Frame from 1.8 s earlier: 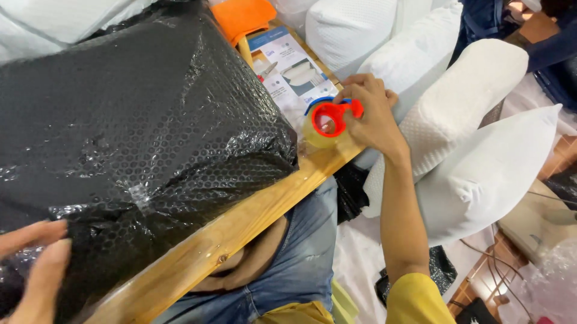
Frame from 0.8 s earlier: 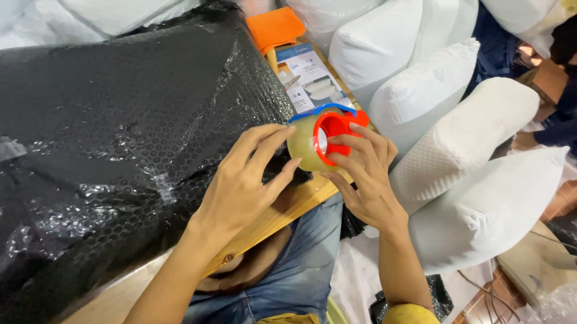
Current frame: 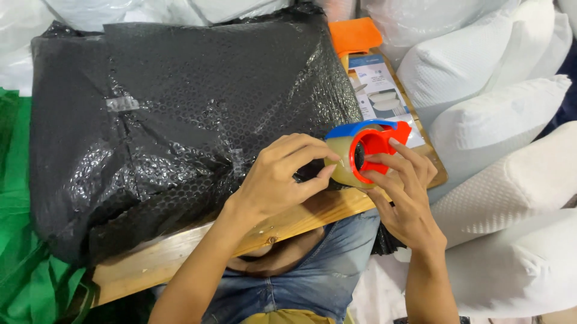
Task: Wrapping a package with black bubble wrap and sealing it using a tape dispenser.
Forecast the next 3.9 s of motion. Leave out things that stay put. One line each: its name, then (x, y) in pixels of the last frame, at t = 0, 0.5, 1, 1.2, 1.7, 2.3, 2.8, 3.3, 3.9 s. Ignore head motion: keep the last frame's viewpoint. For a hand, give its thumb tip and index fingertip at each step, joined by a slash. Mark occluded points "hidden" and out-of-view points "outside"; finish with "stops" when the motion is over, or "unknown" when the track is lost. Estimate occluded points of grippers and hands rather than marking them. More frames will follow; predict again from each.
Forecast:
red and blue tape dispenser with clear tape roll: (363, 156) (378, 165) (381, 182) (380, 184) (391, 181) (392, 183) (391, 183) (390, 171) (402, 165)
left hand: (333, 163)/(334, 161) (360, 179)/(351, 160) (351, 177)/(357, 169) (349, 176)/(352, 171) (357, 184)/(356, 182) (355, 183)/(350, 189) (355, 186)/(350, 192) (350, 176)/(353, 174) (372, 170)/(375, 161)
right hand: (364, 182)/(363, 175) (372, 194)/(379, 184) (367, 210)/(373, 198) (363, 212)/(369, 200) (368, 211)/(366, 195) (373, 211)/(374, 206) (389, 211)/(380, 210) (383, 202)/(378, 197) (385, 192)/(383, 184)

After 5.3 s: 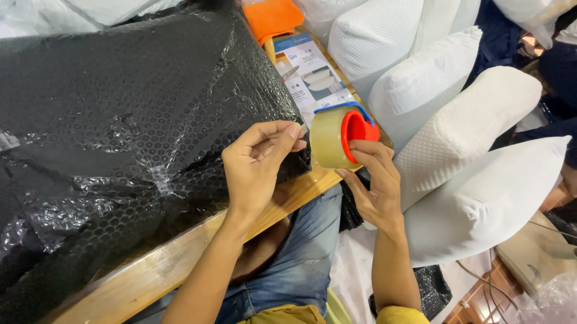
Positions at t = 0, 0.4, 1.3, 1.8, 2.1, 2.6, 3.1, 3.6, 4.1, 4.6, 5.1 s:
red and blue tape dispenser with clear tape roll: (343, 137) (359, 121) (355, 139) (338, 138) (334, 139) (334, 140) (330, 136) (206, 120) (169, 117) (181, 102) (176, 92)
left hand: (297, 130)/(295, 125) (281, 143)/(281, 138) (345, 161)/(344, 144) (337, 161)/(338, 140) (330, 157)/(330, 146) (323, 150)/(327, 147) (310, 148)/(311, 149) (144, 131)/(147, 132) (90, 137)/(98, 132) (93, 132)/(92, 125) (91, 134)/(96, 131)
right hand: (340, 163)/(345, 154) (353, 142)/(357, 131) (364, 164)/(366, 152) (348, 165)/(351, 154) (343, 167)/(345, 156) (345, 165)/(343, 156) (339, 161)/(332, 151) (230, 148)/(215, 141) (182, 157)/(156, 131) (172, 135)/(168, 117) (167, 130)/(160, 116)

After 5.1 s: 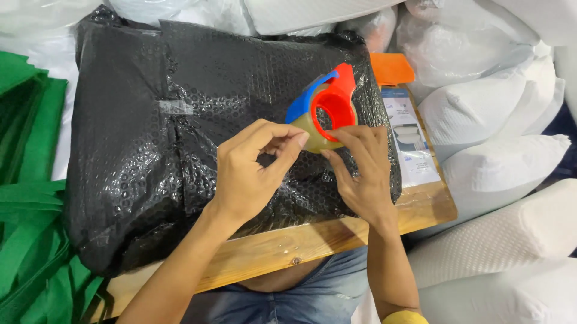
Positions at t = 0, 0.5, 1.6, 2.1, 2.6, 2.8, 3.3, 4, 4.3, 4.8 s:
red and blue tape dispenser with clear tape roll: (324, 114) (317, 127) (317, 127) (317, 127) (317, 127) (317, 127) (318, 127) (327, 141) (330, 145) (326, 142)
left hand: (301, 139)/(301, 138) (332, 162)/(332, 161) (361, 203)/(366, 200) (340, 187)/(337, 182) (314, 157)/(309, 154) (302, 133)/(301, 138) (294, 152)/(300, 117) (292, 139)/(288, 117) (296, 159)/(295, 107) (307, 153)/(297, 120)
right hand: (326, 148)/(330, 136) (348, 174)/(347, 161) (366, 205)/(368, 204) (420, 224)/(420, 223) (435, 219)/(432, 212) (413, 187)/(413, 186) (336, 160)/(332, 147) (340, 178)/(358, 149) (361, 171)/(355, 149) (369, 148)/(345, 150)

